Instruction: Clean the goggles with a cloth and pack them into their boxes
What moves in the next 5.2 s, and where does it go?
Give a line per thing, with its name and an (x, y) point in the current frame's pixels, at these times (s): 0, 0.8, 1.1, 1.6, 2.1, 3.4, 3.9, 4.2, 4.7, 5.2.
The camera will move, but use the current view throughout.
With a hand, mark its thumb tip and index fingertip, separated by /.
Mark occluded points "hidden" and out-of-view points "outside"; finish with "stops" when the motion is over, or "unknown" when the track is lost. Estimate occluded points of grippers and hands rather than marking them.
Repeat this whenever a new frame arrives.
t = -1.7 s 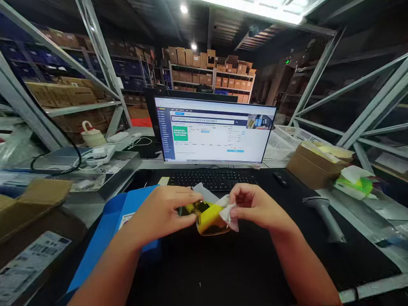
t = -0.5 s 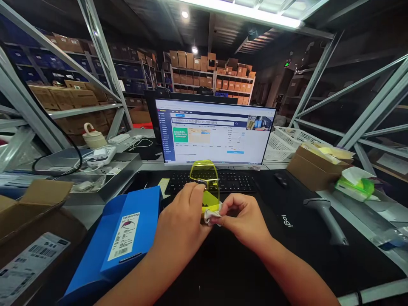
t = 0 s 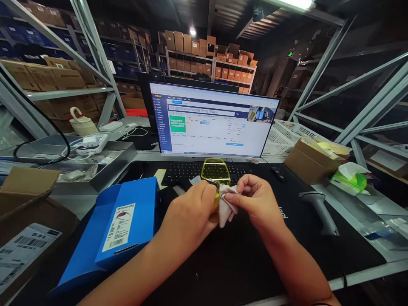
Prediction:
yellow goggle lens: (215, 180) (208, 181) (205, 181) (202, 175) (210, 174) (228, 188) (221, 209) (220, 204) (223, 205) (214, 216)
white cleaning cloth: (226, 205) (218, 206) (211, 209) (207, 204) (216, 201) (245, 204) (241, 216) (252, 185) (246, 181) (223, 222)
left hand: (215, 207)/(212, 203) (211, 206)/(203, 199) (204, 210)/(196, 195) (196, 205)/(193, 191) (211, 206)/(206, 199) (189, 202)/(191, 185) (206, 204)/(217, 191) (206, 201)/(215, 189) (208, 201)/(215, 191) (213, 208)/(214, 210)
right hand: (224, 196)/(239, 194) (214, 203)/(231, 204) (208, 211)/(224, 212) (209, 209)/(215, 218) (214, 191)/(230, 196) (241, 197)/(263, 197) (243, 211)/(266, 210) (262, 178)/(280, 183) (260, 172)/(272, 177) (219, 213)/(228, 214)

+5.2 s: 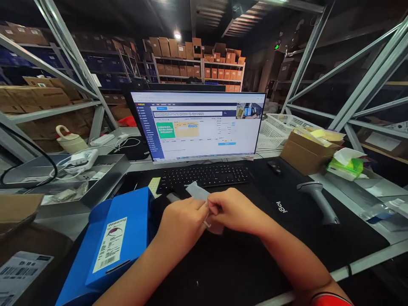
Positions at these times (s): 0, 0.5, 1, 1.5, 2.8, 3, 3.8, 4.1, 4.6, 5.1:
yellow goggle lens: (207, 221) (205, 223) (205, 222) (214, 210) (207, 192) (199, 186) (204, 198) (210, 194) (206, 199) (214, 233)
white cleaning cloth: (215, 226) (206, 231) (210, 234) (240, 213) (220, 186) (206, 198) (219, 194) (224, 185) (236, 168) (237, 176)
left hand: (205, 213)/(207, 215) (203, 214)/(208, 212) (206, 216)/(211, 215) (195, 209)/(206, 201) (204, 206)/(207, 186) (199, 202)/(201, 185) (209, 207)/(212, 191) (200, 209)/(206, 184) (194, 213)/(207, 188) (193, 245)/(211, 237)
right hand: (212, 217)/(219, 218) (213, 218)/(226, 217) (213, 218)/(229, 215) (237, 201)/(255, 189) (218, 178)/(237, 190) (201, 194)/(223, 205) (213, 188)/(235, 191) (227, 169)/(245, 180) (246, 163)/(263, 177) (239, 170)/(252, 181)

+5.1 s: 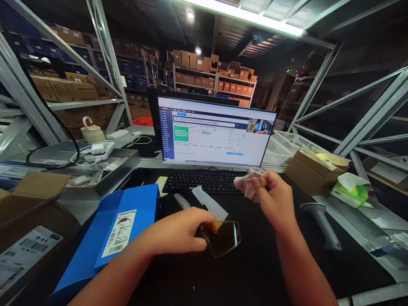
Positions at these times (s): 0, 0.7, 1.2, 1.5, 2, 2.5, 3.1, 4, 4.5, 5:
yellow goggle lens: (220, 236) (215, 221) (222, 223) (212, 222) (217, 218) (222, 214) (211, 189) (205, 184) (209, 186) (216, 189)
white cleaning cloth: (248, 184) (223, 239) (240, 233) (223, 234) (226, 235) (249, 217) (221, 206) (225, 193) (206, 208) (212, 198)
left hand: (200, 244)/(217, 239) (215, 224)/(221, 217) (206, 214)/(219, 199) (212, 217)/(213, 220) (209, 218)/(215, 220) (204, 208)/(216, 198) (195, 197)/(201, 182) (187, 192)/(192, 178) (196, 190)/(193, 182) (198, 195)/(200, 186)
right hand: (250, 179)/(261, 191) (219, 230)/(228, 228) (234, 232)/(256, 217) (215, 220)/(231, 221) (217, 219)/(234, 218) (241, 210)/(260, 200) (228, 195)/(222, 203) (232, 185)/(230, 186) (203, 203)/(204, 205) (214, 193)/(231, 197)

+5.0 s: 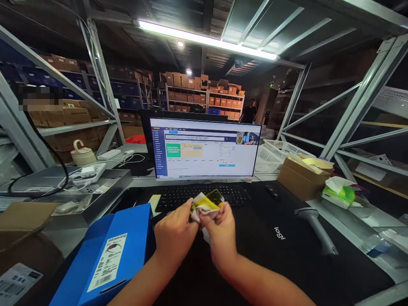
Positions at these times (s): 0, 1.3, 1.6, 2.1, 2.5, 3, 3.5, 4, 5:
yellow goggle lens: (208, 203) (212, 234) (231, 211) (224, 218) (232, 221) (240, 229) (239, 231) (242, 230) (225, 226)
white cleaning cloth: (204, 212) (217, 243) (242, 231) (241, 243) (236, 244) (243, 251) (243, 251) (240, 251) (267, 223)
left hand: (191, 211)/(192, 201) (201, 225)/(213, 199) (216, 225)/(215, 215) (224, 233)/(221, 230) (231, 240)/(225, 238) (240, 250)/(234, 240) (237, 251)/(233, 244) (238, 254)/(238, 245) (216, 245)/(214, 236)
right hand: (205, 207)/(223, 210) (223, 240)/(226, 236) (240, 229)/(252, 236) (241, 249)/(251, 257) (236, 248)/(242, 254) (235, 255)/(246, 262) (235, 239)/(254, 251) (237, 242)/(256, 251) (260, 218)/(266, 213)

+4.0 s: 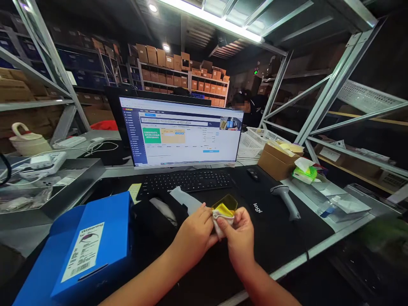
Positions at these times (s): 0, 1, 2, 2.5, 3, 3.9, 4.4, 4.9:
yellow goggle lens: (224, 207) (209, 206) (232, 184) (227, 207) (230, 210) (223, 214) (217, 208) (213, 212)
white cleaning cloth: (221, 223) (246, 200) (251, 199) stops
translucent white lens sleeve: (186, 200) (186, 200) (197, 217) (198, 210) (201, 204) (193, 200) (188, 198) (189, 203)
left hand: (220, 228)/(220, 221) (200, 223)/(198, 216) (201, 244)/(203, 234) (200, 222)/(201, 230) (206, 214)/(208, 221) (210, 214)/(212, 222) (203, 214)/(205, 219) (210, 188)/(207, 189)
right hand: (219, 217)/(236, 223) (240, 197)/(246, 192) (238, 197)/(244, 181) (242, 220)/(239, 193) (247, 222)/(242, 198) (235, 221)/(229, 202) (226, 220)/(227, 203) (224, 221)/(221, 205)

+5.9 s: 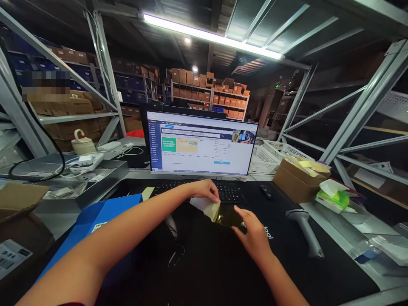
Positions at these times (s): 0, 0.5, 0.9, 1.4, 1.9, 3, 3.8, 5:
yellow goggle lens: (223, 214) (225, 212) (221, 207) (207, 195) (208, 201) (194, 248) (184, 261) (181, 276)
translucent white lens sleeve: (205, 207) (213, 208) (210, 209) (206, 195) (209, 200) (195, 246) (184, 261) (181, 276)
black zip goggle case: (168, 231) (168, 231) (168, 231) (168, 231) (138, 243) (163, 279) (167, 282) (174, 268)
left hand: (220, 200)/(217, 201) (227, 198)/(222, 200) (224, 198)/(219, 197) (207, 182)/(204, 185) (170, 208)/(184, 194) (182, 293)/(192, 279) (168, 294)/(170, 266) (173, 297)/(180, 287)
right hand: (239, 225)/(233, 208) (236, 223)/(230, 202) (232, 217)/(220, 193) (206, 201)/(217, 170) (209, 199)/(212, 193) (213, 242)/(209, 226) (208, 253)/(191, 253) outside/(182, 277)

